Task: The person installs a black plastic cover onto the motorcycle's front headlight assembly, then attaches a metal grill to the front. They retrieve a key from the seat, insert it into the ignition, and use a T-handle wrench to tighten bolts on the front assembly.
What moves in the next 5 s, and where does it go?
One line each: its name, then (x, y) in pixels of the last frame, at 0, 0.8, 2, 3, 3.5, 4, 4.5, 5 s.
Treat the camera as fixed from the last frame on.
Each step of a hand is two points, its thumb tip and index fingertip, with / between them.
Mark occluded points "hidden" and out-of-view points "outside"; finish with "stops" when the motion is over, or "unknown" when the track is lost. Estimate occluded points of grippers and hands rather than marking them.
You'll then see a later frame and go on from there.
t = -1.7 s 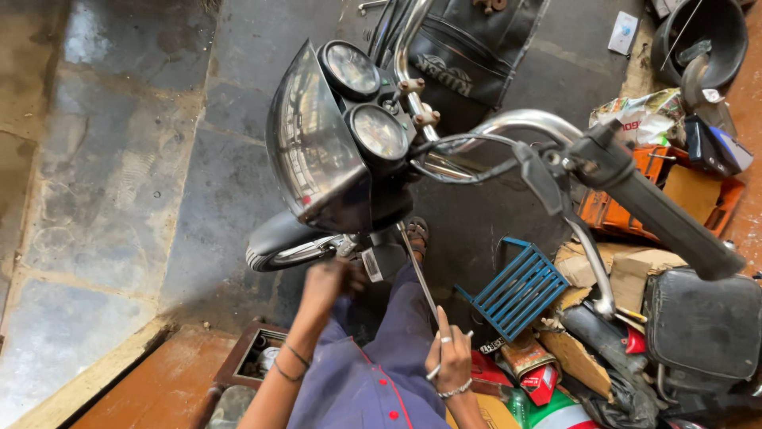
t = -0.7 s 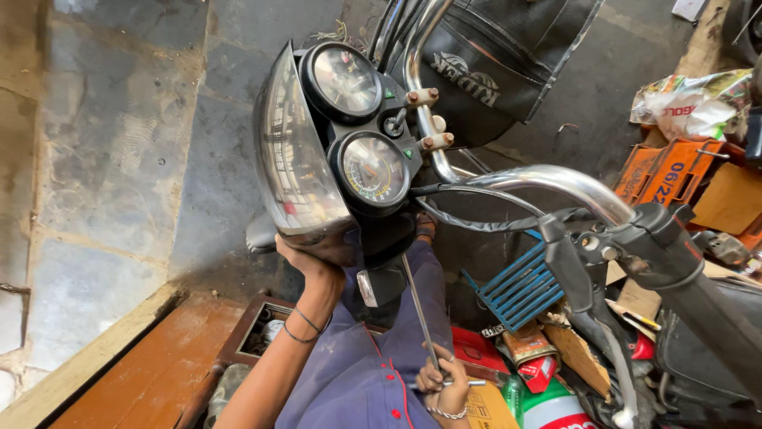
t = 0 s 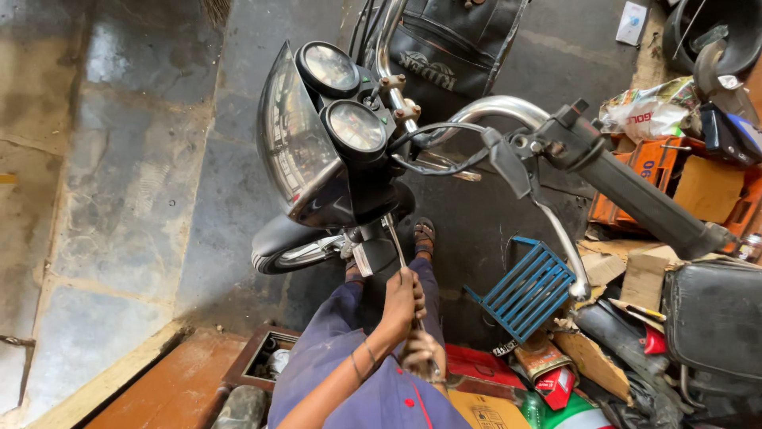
metal T-handle wrench: (406, 278) (407, 287) (414, 278) (416, 269) (414, 264) (414, 264) (415, 257) (417, 258)
left hand: (406, 266)/(416, 280) (409, 261)/(414, 282) (411, 251)/(419, 275) (412, 235)/(424, 254) (410, 230)/(421, 251) (406, 223)/(416, 240) (406, 220)/(416, 235) (405, 218)/(415, 232)
right hand: (423, 320)/(412, 314) (435, 335)/(419, 317) (439, 330)/(424, 310) (445, 325)/(439, 323) (447, 318)/(444, 319) (441, 324)/(437, 322) (441, 311)/(433, 318) (454, 308)/(425, 318)

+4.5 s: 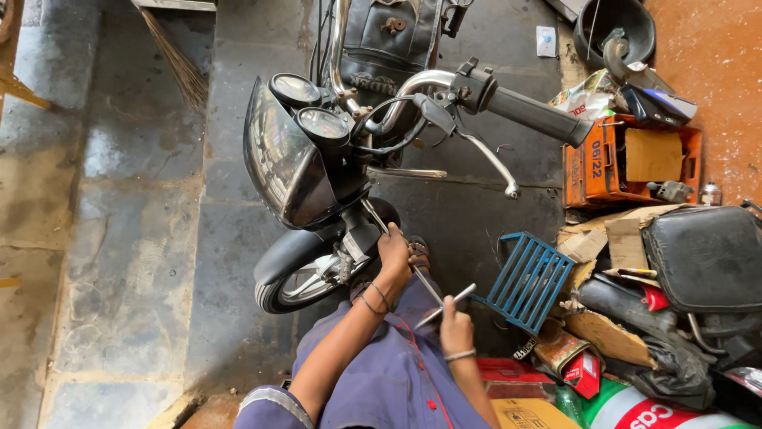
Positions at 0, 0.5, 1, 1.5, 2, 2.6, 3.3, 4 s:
metal T-handle wrench: (406, 255) (408, 254) (408, 255) (404, 254) (426, 276) (489, 283) (522, 246) (500, 249)
motorcycle handlebar and headlight assembly: (337, 119) (337, 119) (337, 119) (337, 119) (337, 119) (337, 119) (375, 142) (411, 139)
left hand: (390, 220)/(402, 232) (389, 218)/(400, 230) (391, 220)/(402, 231) (391, 225)/(403, 239) (407, 239)/(417, 246) (545, 174)/(569, 132) (564, 99)/(567, 58) (481, 134)/(457, 128)
right hand: (443, 301)/(438, 313) (452, 294)/(429, 313) (449, 295)/(431, 303) (430, 300)/(430, 284) (452, 320)/(452, 309) (495, 308)/(493, 309) (538, 265)/(538, 266) (519, 261)/(521, 257)

